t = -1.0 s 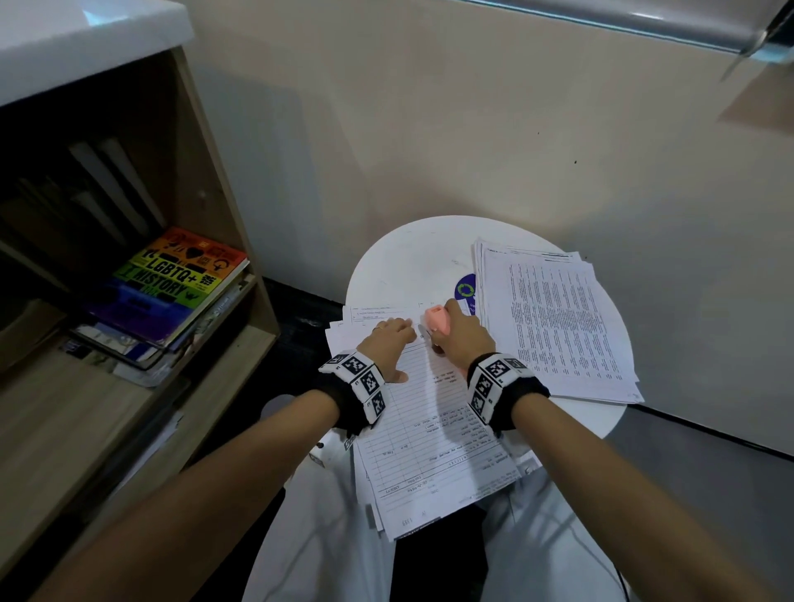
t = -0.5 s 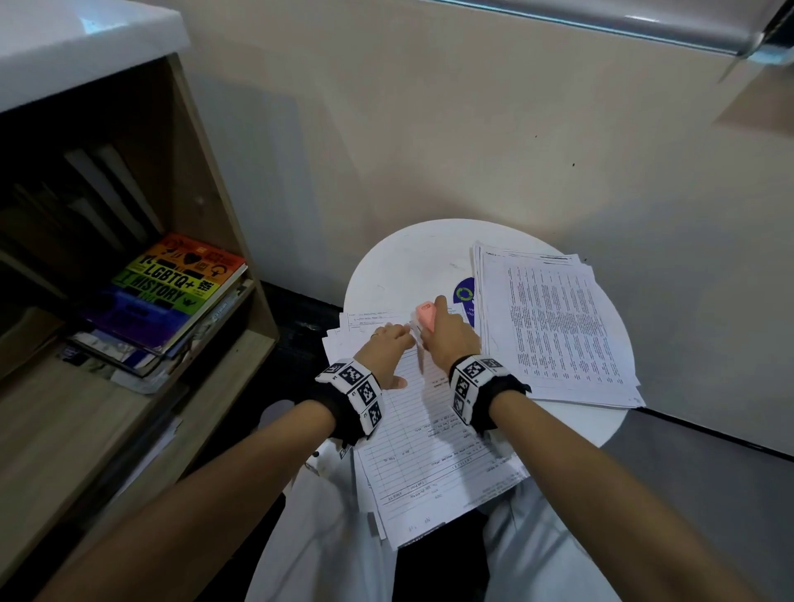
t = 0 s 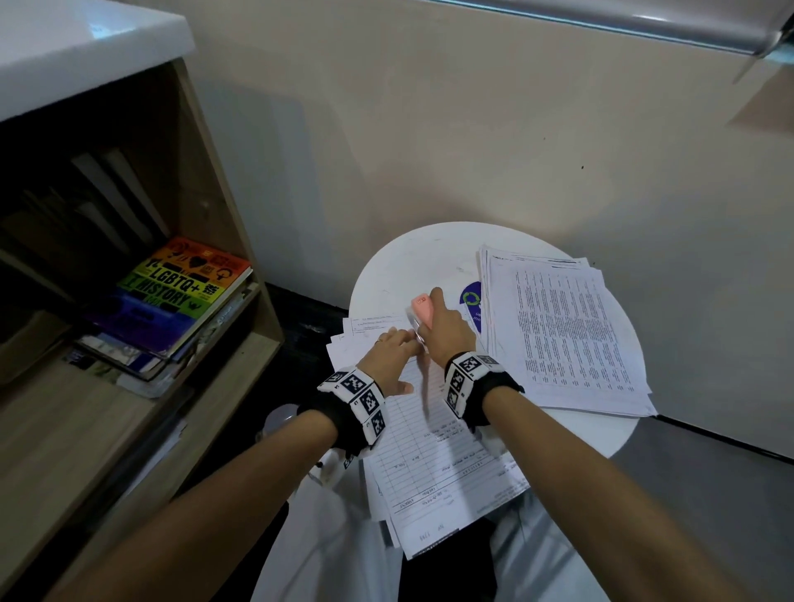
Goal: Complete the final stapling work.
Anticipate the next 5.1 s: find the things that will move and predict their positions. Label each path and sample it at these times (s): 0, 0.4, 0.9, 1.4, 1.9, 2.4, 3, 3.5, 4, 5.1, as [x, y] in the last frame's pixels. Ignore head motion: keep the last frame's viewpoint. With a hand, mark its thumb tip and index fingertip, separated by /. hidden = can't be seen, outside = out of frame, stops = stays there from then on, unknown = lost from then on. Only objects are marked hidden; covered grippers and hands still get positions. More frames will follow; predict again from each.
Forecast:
pink stapler: [423, 312] [423, 297] [418, 318] [443, 369] [449, 368] [502, 391] [510, 407] [543, 342] [581, 292] [534, 305]
sheaf of handwritten paper forms: [428, 432] [428, 432] [428, 432] [428, 432] [428, 432] [433, 416] [430, 397] [437, 347] [457, 288] [463, 282]
left hand: [414, 384]/[423, 346] [412, 367]/[420, 354] [393, 316]/[396, 316] [276, 417]/[276, 422] [304, 413]/[295, 428] [364, 363]/[359, 327] [383, 336]/[377, 327] [391, 277]/[385, 254] [397, 225]/[374, 188] [412, 259]/[385, 219]
right hand: [417, 320]/[431, 302] [416, 309]/[428, 289] [409, 332]/[420, 310] [421, 351]/[441, 340] [441, 358]/[445, 343] [472, 402]/[494, 400] [476, 423]/[505, 411] [505, 367]/[516, 337] [524, 324]/[545, 272] [493, 337]/[506, 280]

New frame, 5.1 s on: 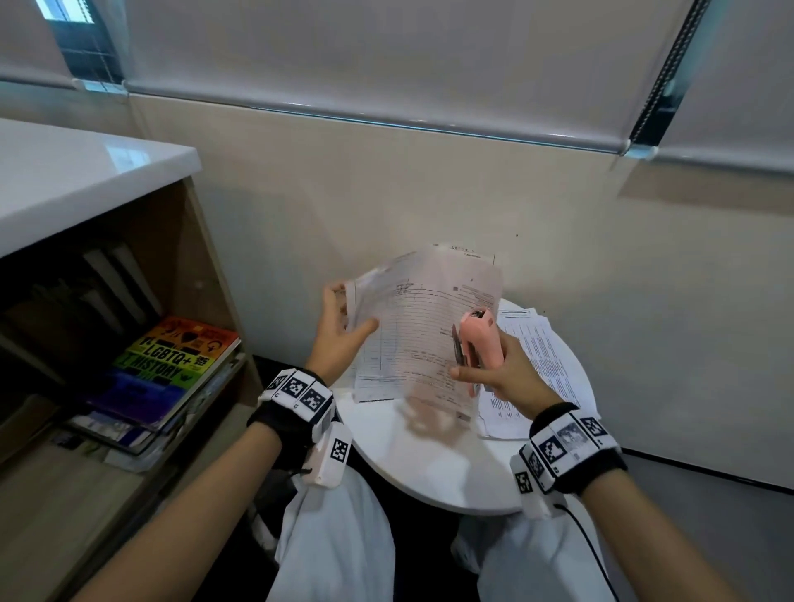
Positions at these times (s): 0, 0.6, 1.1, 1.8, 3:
pink stapler: [479, 345] [476, 340] [481, 334] [398, 213] [550, 393]
sheaf of handwritten paper forms: [423, 333] [423, 333] [421, 336] [446, 394] [492, 384]
left hand: [379, 317]/[355, 287] [365, 332]/[364, 307] [378, 298]/[375, 287] [368, 300]/[388, 304] [450, 334]/[423, 312]
right hand: [448, 374]/[456, 328] [446, 366]/[454, 338] [449, 356]/[460, 322] [390, 184]/[394, 190] [535, 373]/[530, 385]

